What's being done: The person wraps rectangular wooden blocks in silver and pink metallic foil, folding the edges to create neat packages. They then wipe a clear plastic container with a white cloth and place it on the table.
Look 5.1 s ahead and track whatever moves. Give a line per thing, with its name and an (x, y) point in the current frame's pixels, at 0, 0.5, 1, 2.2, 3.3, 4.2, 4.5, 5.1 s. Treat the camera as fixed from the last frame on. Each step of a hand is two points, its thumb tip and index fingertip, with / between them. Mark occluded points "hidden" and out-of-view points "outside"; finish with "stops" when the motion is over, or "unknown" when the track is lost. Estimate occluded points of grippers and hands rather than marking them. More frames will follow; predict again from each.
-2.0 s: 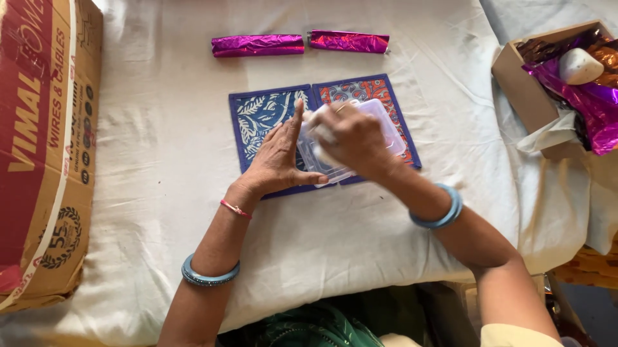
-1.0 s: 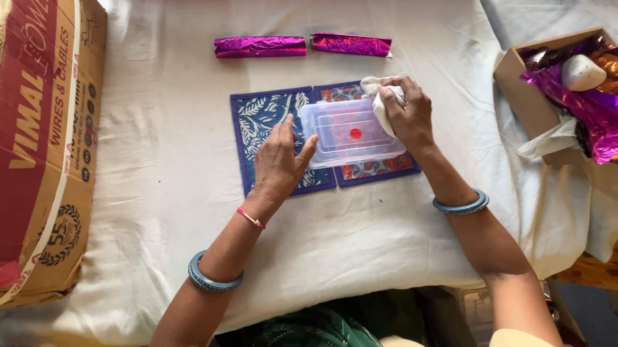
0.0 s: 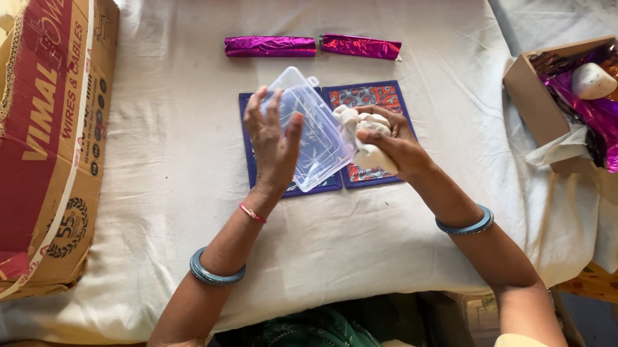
clear plastic container with hinged lid: (309, 130) (324, 129) (350, 153) (312, 111) (325, 113) (344, 108) stops
white cloth: (367, 137) (377, 124) (354, 119) (353, 124) (352, 134) (386, 114) (362, 147) (339, 153)
left hand: (300, 117)/(278, 92) (323, 132)/(298, 87) (312, 138)/(334, 117) (301, 123)/(303, 107) (315, 137)/(328, 113) (323, 139)/(325, 109) (320, 140)/(318, 106) (318, 139)/(317, 107)
right hand: (359, 133)/(350, 115) (382, 112)/(373, 95) (345, 128)/(354, 100) (347, 139)/(339, 121) (349, 128)/(347, 110) (346, 137)/(344, 124) (327, 173)/(322, 157) (331, 137)/(331, 118)

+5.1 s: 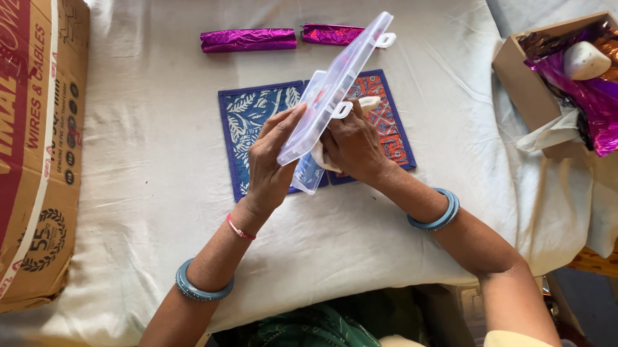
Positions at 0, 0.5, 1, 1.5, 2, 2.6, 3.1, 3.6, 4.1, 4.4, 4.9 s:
clear plastic container with hinged lid: (326, 104) (300, 101) (316, 105) (311, 105) (318, 111) (301, 102) (311, 110) (307, 106) (311, 102) (318, 108) (339, 112)
white cloth: (330, 149) (313, 176) (329, 160) (318, 205) (350, 186) (349, 178) (354, 174) (351, 172) (327, 205) (341, 178) (350, 195)
left hand: (305, 138)/(303, 104) (279, 129)/(293, 105) (294, 138)/(307, 112) (288, 135)/(303, 115) (298, 137)/(305, 111) (283, 128)/(298, 106) (292, 133)/(302, 112) (287, 131)/(304, 112) (282, 131)/(300, 114) (297, 137)/(305, 113) (313, 149)/(312, 113)
right hand: (322, 133)/(321, 113) (303, 174)/(306, 158) (322, 132)/(318, 105) (310, 191)/(295, 185) (336, 138)/(337, 129) (331, 132)/(328, 110) (325, 123)/(326, 99) (337, 114)/(338, 99) (309, 184)/(293, 167) (331, 151)/(319, 146) (328, 152)/(326, 137)

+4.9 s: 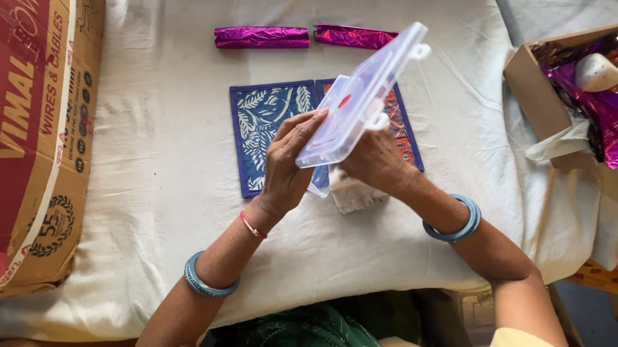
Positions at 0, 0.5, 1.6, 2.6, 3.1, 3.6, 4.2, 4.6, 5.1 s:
clear plastic container with hinged lid: (350, 108) (330, 96) (311, 82) (290, 78) (287, 84) (265, 78) (270, 74) (247, 65) (277, 77)
white cloth: (355, 193) (333, 186) (331, 176) (361, 133) (360, 136) (348, 142) (310, 168) (356, 157) (362, 134)
left hand: (322, 145)/(323, 108) (311, 141)/(304, 101) (278, 114)/(279, 96) (247, 99)/(268, 99) (240, 100)/(265, 103) (232, 109)/(255, 107) (237, 110)/(254, 108) (218, 98)/(231, 87) (239, 102)/(258, 97)
right hand: (335, 149)/(333, 134) (315, 166)/(309, 150) (313, 178)/(294, 161) (382, 96)/(375, 74) (375, 100)/(366, 81) (357, 132)/(360, 105) (324, 194)/(315, 188) (340, 131)/(342, 110) (368, 120)/(363, 97)

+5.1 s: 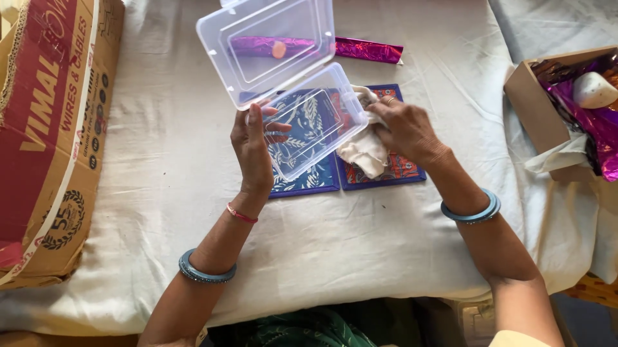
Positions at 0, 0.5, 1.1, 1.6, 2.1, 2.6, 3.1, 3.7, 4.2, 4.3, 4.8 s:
clear plastic container with hinged lid: (288, 85) (326, 92) (331, 105) (324, 103) (316, 108) (313, 107) (286, 91) (348, 109) (364, 119) (353, 109) (354, 109)
white cloth: (365, 143) (345, 159) (348, 153) (344, 149) (324, 166) (308, 173) (339, 172) (336, 184) (341, 203) (336, 213) (335, 215)
left hand: (252, 108)/(269, 104) (320, 134)/(314, 119) (321, 137)/(326, 128) (316, 134)/(320, 121) (304, 131)/(306, 108) (285, 124)/(293, 95) (266, 112)/(277, 86) (327, 149)/(332, 119) (335, 161)/(341, 121) (331, 159)/(335, 118) (326, 158)/(331, 116)
right hand: (371, 129)/(367, 107) (346, 138)/(349, 110) (348, 132)/(356, 110) (352, 131)/(358, 100) (336, 175)/(322, 149) (320, 192)/(306, 182) (330, 163)/(333, 149) (340, 155)/(336, 136) (333, 173)/(330, 159) (327, 185)/(320, 171) (320, 195)/(313, 176)

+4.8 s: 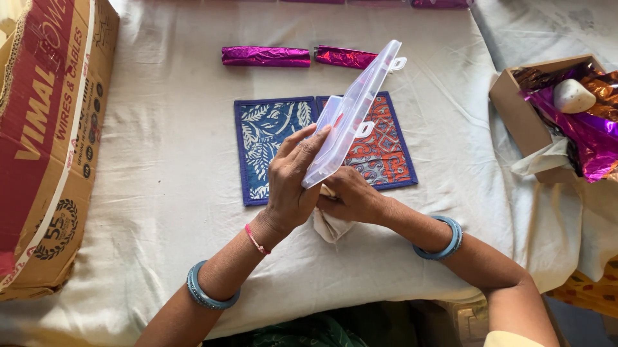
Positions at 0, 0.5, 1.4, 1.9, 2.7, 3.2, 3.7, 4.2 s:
clear plastic container with hinged lid: (348, 118) (339, 114) (262, 106) (283, 102) (362, 187) (309, 124) (289, 106) (289, 103)
white cloth: (330, 222) (336, 206) (322, 199) (381, 119) (354, 216) (366, 168) (365, 173) (372, 158)
left hand: (321, 165)/(326, 124) (317, 155)/(319, 121) (221, 116)/(250, 98) (235, 110)/(271, 96) (334, 157)/(346, 131) (271, 114)/(293, 102) (248, 105)/(269, 99) (254, 112)/(273, 101)
right hand: (315, 201)/(308, 183) (332, 181)/(330, 175) (331, 176)/(333, 165) (400, 103)/(402, 100) (343, 180)/(327, 168) (379, 121)/(359, 118) (382, 124)/(372, 121) (381, 127)/(389, 114)

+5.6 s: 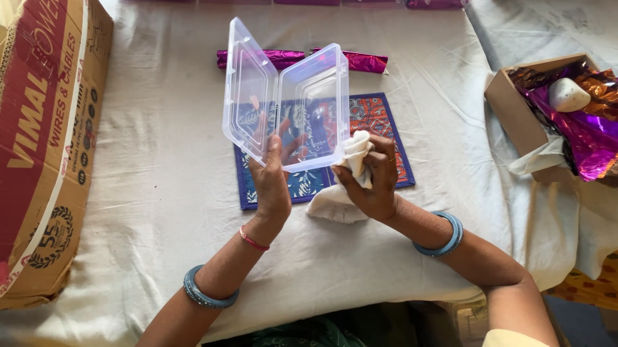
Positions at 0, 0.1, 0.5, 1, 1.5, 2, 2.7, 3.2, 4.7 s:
clear plastic container with hinged lid: (285, 104) (290, 106) (302, 111) (311, 104) (333, 109) (349, 148) (342, 155) (346, 161) (334, 149)
white cloth: (346, 183) (348, 178) (331, 175) (333, 168) (341, 181) (370, 163) (388, 139) (312, 153) (388, 154)
left hand: (277, 137)/(267, 114) (284, 141)/(274, 118) (299, 149)/(305, 133) (290, 142)/(311, 125) (315, 145)/(313, 115) (313, 144)/(317, 134) (305, 157)/(326, 134) (300, 160)/(291, 119) (296, 185)/(292, 98)
right hand: (335, 167)/(358, 154) (339, 163)/(364, 150) (322, 191)/(330, 179) (321, 187)/(319, 162) (351, 137)/(336, 134) (399, 98)/(379, 97) (392, 99)/(392, 99) (322, 165)/(316, 154) (370, 129)/(371, 94)

